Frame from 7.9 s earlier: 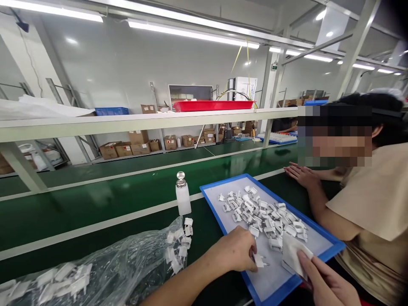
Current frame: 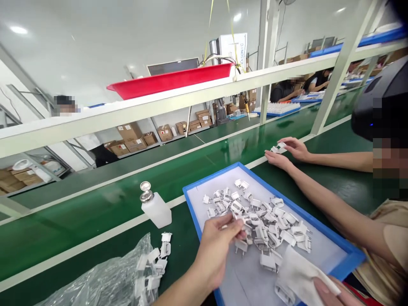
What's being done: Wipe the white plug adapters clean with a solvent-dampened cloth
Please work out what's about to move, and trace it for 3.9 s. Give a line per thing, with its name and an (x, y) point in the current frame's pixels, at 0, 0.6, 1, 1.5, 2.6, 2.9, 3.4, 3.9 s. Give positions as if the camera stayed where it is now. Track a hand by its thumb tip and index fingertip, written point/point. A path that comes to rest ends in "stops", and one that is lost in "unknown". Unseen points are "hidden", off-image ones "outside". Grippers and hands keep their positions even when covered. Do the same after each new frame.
translucent solvent bottle with metal pump top: (156, 209) (156, 209) (157, 210) (175, 196) (183, 199) stops
white wiping cloth: hidden hidden (256, 237) (215, 213) (215, 217) (216, 216) (212, 218) (211, 216)
left hand: (244, 218)/(242, 218) (210, 206)/(203, 218) (158, 208)/(156, 204) (178, 202)/(175, 186) (172, 210)/(196, 182) stops

